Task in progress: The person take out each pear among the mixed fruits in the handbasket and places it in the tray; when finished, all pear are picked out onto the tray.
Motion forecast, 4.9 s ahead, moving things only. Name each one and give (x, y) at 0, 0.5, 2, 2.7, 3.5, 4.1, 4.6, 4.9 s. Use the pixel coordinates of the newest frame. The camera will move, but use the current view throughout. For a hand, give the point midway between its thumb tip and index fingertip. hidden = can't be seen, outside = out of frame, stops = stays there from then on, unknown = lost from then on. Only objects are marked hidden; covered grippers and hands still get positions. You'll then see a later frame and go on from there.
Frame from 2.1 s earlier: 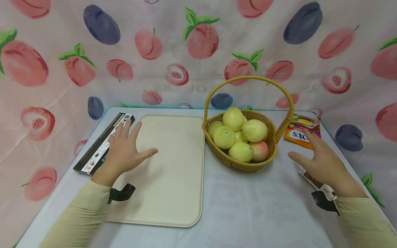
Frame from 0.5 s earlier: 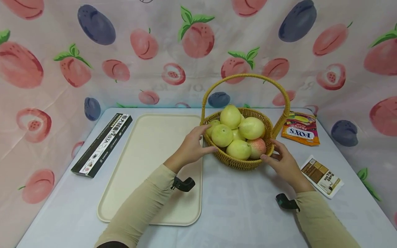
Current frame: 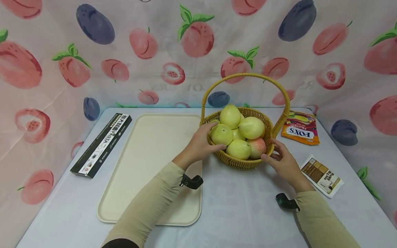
yellow-green pear: (221, 136) (222, 135) (215, 132) (191, 135) (155, 127) (147, 121) stops
left hand: (222, 134) (226, 132) (222, 129) (196, 132) (161, 123) (152, 115) (150, 114) (146, 113)

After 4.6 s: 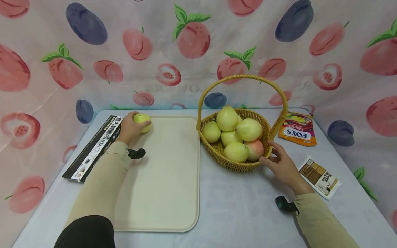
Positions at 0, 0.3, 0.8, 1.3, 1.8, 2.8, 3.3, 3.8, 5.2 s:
left hand: (145, 116) (141, 115) (139, 117) (137, 113) (136, 112) (164, 119) (192, 127) (221, 143) (242, 150)

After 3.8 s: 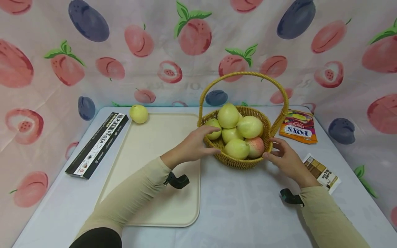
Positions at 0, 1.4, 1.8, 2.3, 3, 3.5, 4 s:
yellow-green pear: (237, 149) (238, 149) (238, 149) (239, 149) (235, 145) (222, 139) (206, 141)
left hand: (221, 140) (243, 147) (243, 147) (246, 147) (240, 142) (225, 135) (208, 138)

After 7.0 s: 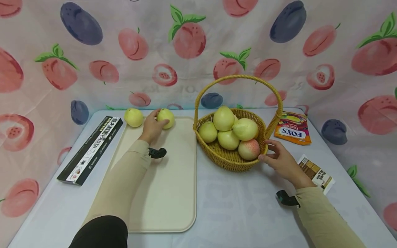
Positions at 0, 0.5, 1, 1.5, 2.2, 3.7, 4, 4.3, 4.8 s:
left hand: (166, 114) (166, 112) (164, 113) (168, 115) (195, 129) (245, 130) (246, 130) stops

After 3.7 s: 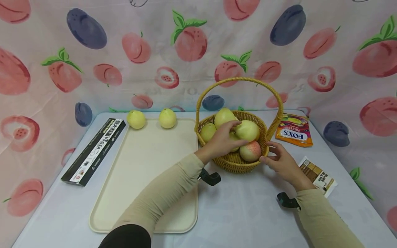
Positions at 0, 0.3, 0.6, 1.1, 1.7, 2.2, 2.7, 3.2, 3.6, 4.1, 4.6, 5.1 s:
yellow-green pear: (247, 131) (247, 131) (246, 131) (246, 133) (246, 136) (244, 139) (238, 137) (221, 135) (200, 132) (179, 130) (158, 133) (139, 134)
left hand: (246, 131) (247, 131) (249, 130) (249, 131) (250, 134) (247, 136) (239, 134) (220, 131) (200, 129) (177, 127) (155, 129) (137, 129)

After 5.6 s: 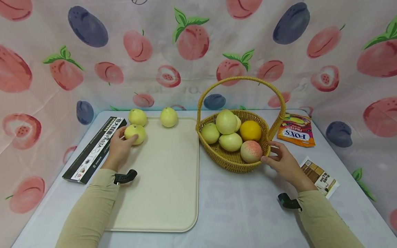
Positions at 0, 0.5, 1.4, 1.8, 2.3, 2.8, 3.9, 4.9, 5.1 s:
left hand: (133, 130) (130, 128) (128, 125) (127, 125) (137, 119) (163, 126) (216, 135) (227, 115) (227, 115)

